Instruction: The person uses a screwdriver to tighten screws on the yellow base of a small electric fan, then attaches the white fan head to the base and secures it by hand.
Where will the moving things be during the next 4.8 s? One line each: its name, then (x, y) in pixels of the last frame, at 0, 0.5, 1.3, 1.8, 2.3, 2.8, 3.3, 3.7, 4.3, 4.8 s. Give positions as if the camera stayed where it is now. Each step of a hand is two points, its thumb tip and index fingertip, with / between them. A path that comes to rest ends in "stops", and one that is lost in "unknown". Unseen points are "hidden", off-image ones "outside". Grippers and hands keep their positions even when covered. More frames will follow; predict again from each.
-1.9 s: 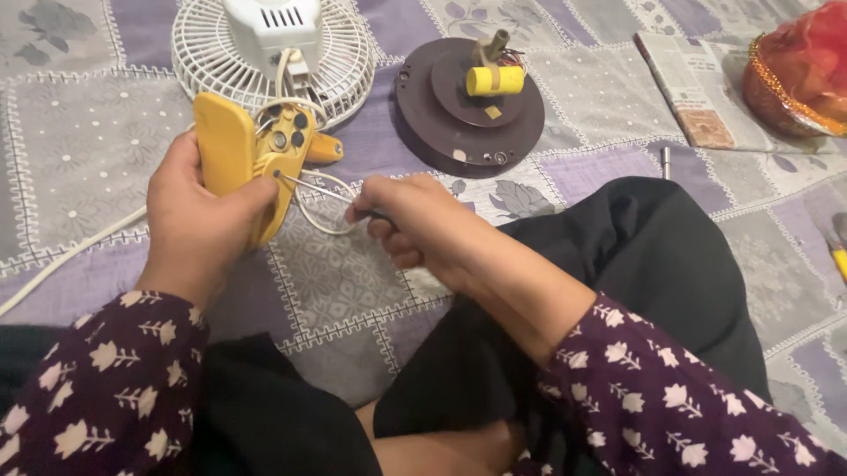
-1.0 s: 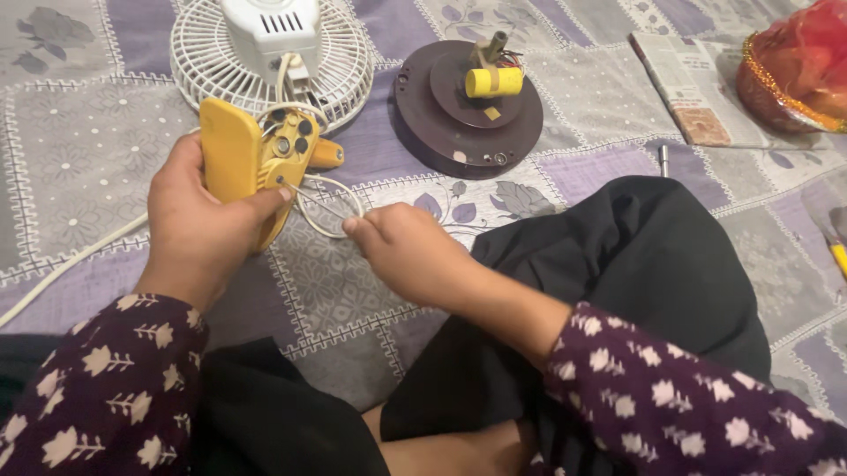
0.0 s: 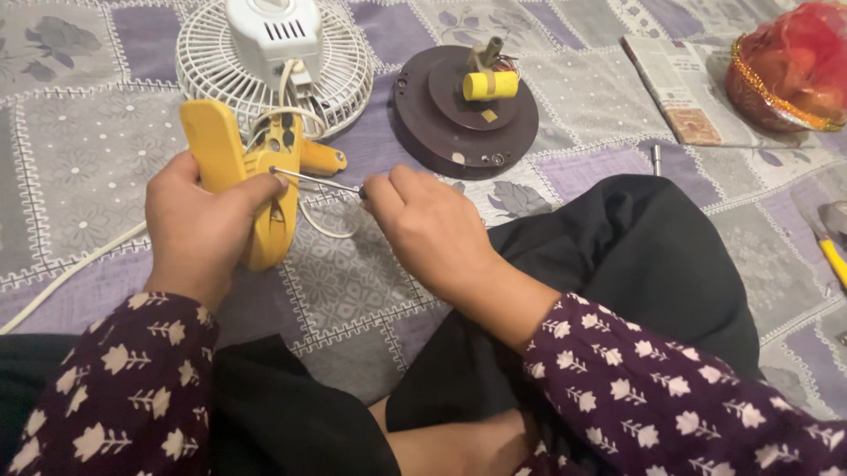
black-handled screwdriver: (349, 189) (351, 223) (351, 196) (349, 217) (348, 202) (358, 190) (358, 212) (356, 201) (352, 200) (356, 222)
left hand: (278, 182)/(250, 162) (287, 193)/(246, 152) (282, 191)/(258, 159) (282, 197)/(252, 154) (276, 191)/(251, 161) (286, 186)/(257, 155) (290, 193)/(251, 153) (285, 188)/(252, 156) (292, 197)/(258, 157) (294, 197)/(254, 152)
right hand: (371, 210)/(376, 196) (353, 225)/(357, 253) (369, 215)/(381, 205) (355, 219)/(363, 253) (362, 219)/(363, 199) (371, 208)/(389, 195) (371, 207)/(371, 232) (370, 220)/(378, 201) (361, 217)/(396, 221) (367, 219)/(377, 248)

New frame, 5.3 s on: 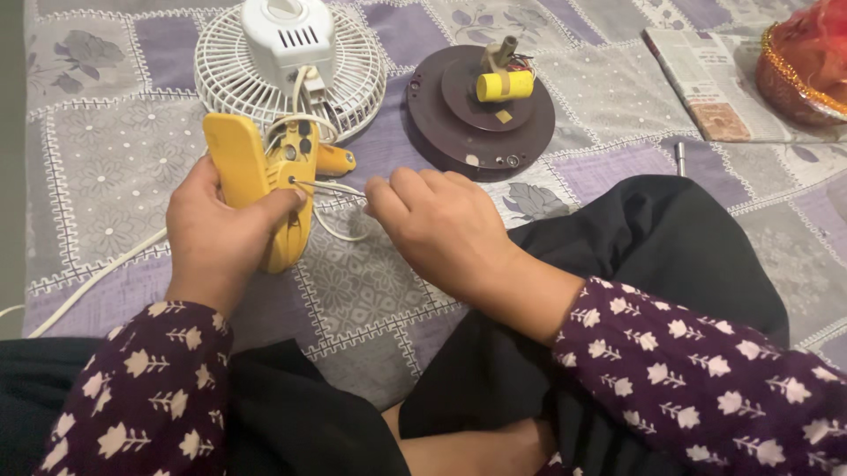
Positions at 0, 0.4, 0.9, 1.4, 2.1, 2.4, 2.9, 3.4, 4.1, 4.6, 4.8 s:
yellow clip fan base: (262, 180) (274, 177) (270, 176) (267, 175) (284, 177) (292, 172) (349, 200) (344, 191) (328, 205) (339, 200) (334, 209)
black-handled screwdriver: (360, 194) (366, 206) (367, 209) (360, 197) (368, 229) (404, 199) (413, 181) (440, 133) (432, 136) (428, 121) (407, 138)
left hand: (295, 193)/(265, 164) (304, 198)/(266, 159) (302, 191)/(263, 157) (300, 191)/(266, 154) (318, 201)/(287, 163) (319, 192)/(276, 154) (351, 206)/(345, 161) (359, 229)/(250, 102) (196, 128)/(278, 158) (171, 130)/(230, 189) (163, 134)/(224, 209)
right hand: (372, 216)/(383, 196) (370, 212)/(387, 225) (370, 223)/(375, 229) (364, 212)/(402, 219) (373, 231)/(409, 255) (412, 219)/(447, 235) (361, 213)/(392, 141) (378, 196)/(409, 169) (380, 196)/(399, 171) (377, 172)/(392, 145) (361, 186)/(379, 156)

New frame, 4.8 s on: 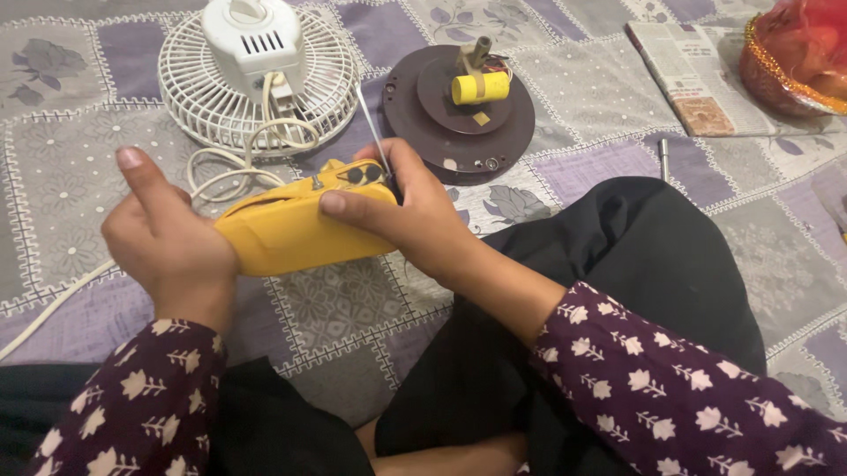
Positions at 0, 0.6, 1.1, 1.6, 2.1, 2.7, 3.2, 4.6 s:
yellow clip fan base: (307, 222) (314, 223) (312, 220) (303, 205) (260, 205) (264, 208) (268, 205) (277, 184)
black-handled screwdriver: (380, 148) (408, 142) (387, 153) (385, 115) hidden hidden hidden (347, 197)
left hand: (122, 149)/(193, 224) (170, 149)/(264, 182) (176, 143)/(206, 201) (278, 147)/(311, 187) (187, 159)/(253, 162) (198, 154)/(263, 166) (208, 148)/(267, 168) (258, 138)/(258, 171)
right hand: (330, 201)/(353, 167) (341, 187)/(383, 184) (340, 179)/(363, 182) (378, 127)/(350, 117) (333, 221)/(282, 171) (335, 218)/(288, 174) (343, 217)/(293, 176) (391, 222)/(376, 207)

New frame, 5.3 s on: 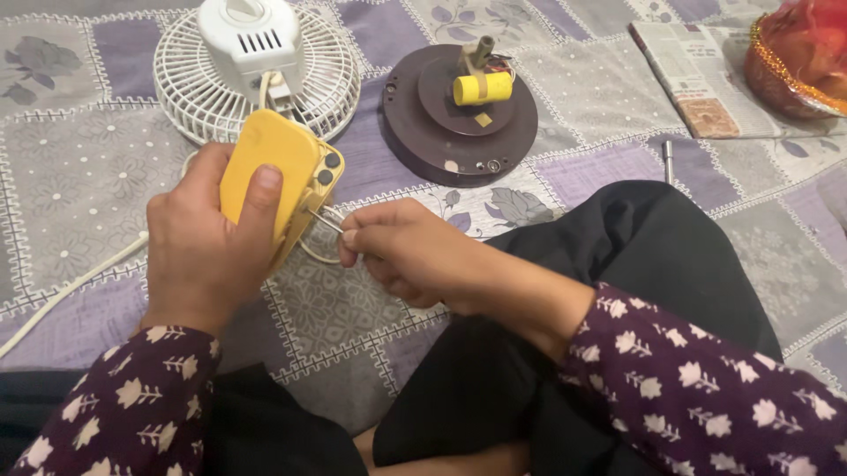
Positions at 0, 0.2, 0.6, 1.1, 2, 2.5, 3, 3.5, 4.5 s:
yellow clip fan base: (282, 185) (279, 188) (261, 184) (243, 185) (264, 176) (252, 186) (248, 187) (258, 179) (312, 241)
black-handled screwdriver: (341, 231) (343, 235) (355, 224) (348, 190) (348, 231) (362, 204) (355, 212) (345, 249) (386, 115)
left hand: (271, 166)/(253, 161) (272, 168)/(252, 165) (235, 149)/(236, 166) (199, 135)/(226, 164) (256, 152)/(249, 163) (219, 137)/(241, 184) (220, 135)/(236, 183) (235, 153)/(237, 171) (321, 219)/(322, 189)
right hand: (349, 239)/(348, 262) (353, 238)/(350, 262) (358, 236)/(358, 229) (379, 208)/(367, 181) (354, 230)/(392, 268) (379, 226)/(380, 207) (360, 224)/(398, 237) (354, 253)/(384, 292) (328, 196)/(367, 158)

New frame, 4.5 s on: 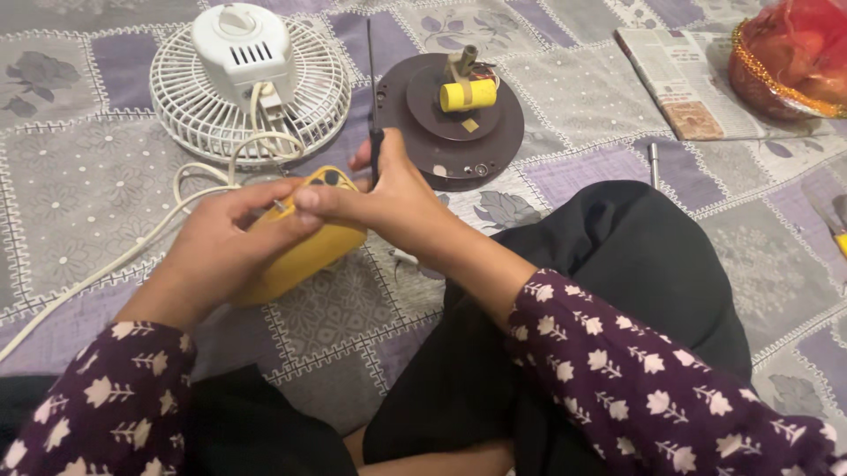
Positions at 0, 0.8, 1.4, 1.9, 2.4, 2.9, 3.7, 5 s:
yellow clip fan base: (304, 242) (286, 234) (323, 221) (309, 213) (290, 235) (318, 220) (296, 227) (326, 296)
black-handled screwdriver: (373, 119) (399, 119) (416, 121) (407, 105) (393, 154) (438, 115) (402, 131) (343, 153)
white power cord: (185, 202) (185, 202) (185, 202) (185, 202) (185, 202) (185, 202) (185, 202) (275, 142)
left hand: (312, 221)/(314, 192) (109, 149)/(232, 192) (167, 126)/(230, 142) (121, 167)/(174, 178) (37, 180)/(133, 217) (146, 166)/(266, 185) (110, 154)/(209, 215) (269, 156)/(258, 150)
right hand: (317, 198)/(357, 161) (335, 172)/(381, 168) (396, 119)/(387, 158) (403, 119)/(379, 160) (373, 138)/(369, 168) (422, 120)/(399, 157) (380, 131)/(363, 160) (300, 205)/(333, 197)

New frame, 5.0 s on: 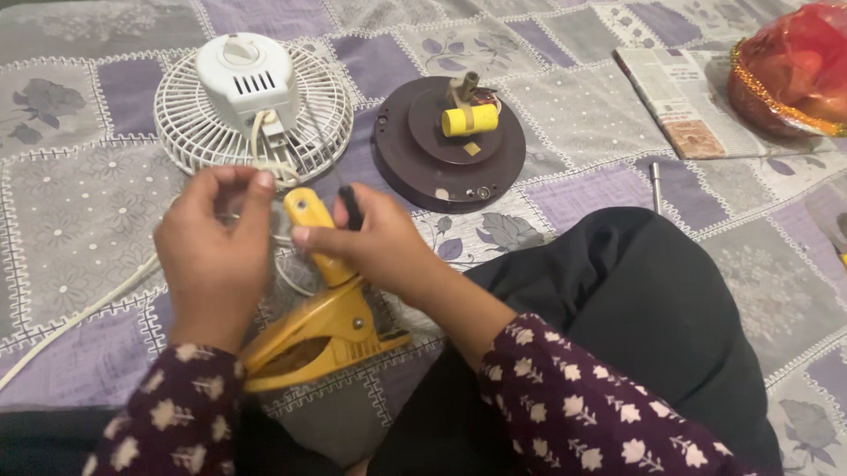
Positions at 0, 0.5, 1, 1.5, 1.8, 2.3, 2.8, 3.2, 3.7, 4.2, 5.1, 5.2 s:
yellow clip fan base: (324, 324) (360, 261) (351, 274) (331, 342) (325, 335) (413, 290) (383, 301) (353, 331) (341, 340) (359, 307) (366, 317) (366, 318)
black-handled screwdriver: (340, 180) (364, 153) (360, 178) (360, 224) (368, 226) (402, 188) (386, 191) (374, 198) (341, 197) (405, 173) (353, 196) (351, 197)
white fan head: (253, 108) (245, 107) (268, 140) (277, 181) (277, 181) (274, 177) (276, 170) (282, 168) stops
white power cord: (271, 175) (253, 140) (206, 183) (136, 305) (144, 278) stops
left hand: (267, 185)/(256, 178) (245, 124)/(266, 136) (161, 116)/(283, 171) (130, 239)/(126, 238) (135, 217)/(126, 182) (296, 233)/(295, 231) (277, 210)/(291, 211) (290, 212)/(299, 215) (291, 211)/(300, 224) (309, 211)/(273, 228) (269, 215)/(278, 222) (272, 212)/(279, 225)
right hand: (298, 233)/(331, 223) (331, 163)/(312, 180) (327, 188)/(308, 204) (319, 246)/(321, 254) (317, 252)/(324, 260) (366, 219)/(364, 238) (341, 229)/(356, 240) (328, 259)/(376, 249) (310, 262)/(363, 245) (352, 230)/(371, 213) (328, 229)/(321, 242) (327, 227)/(313, 245)

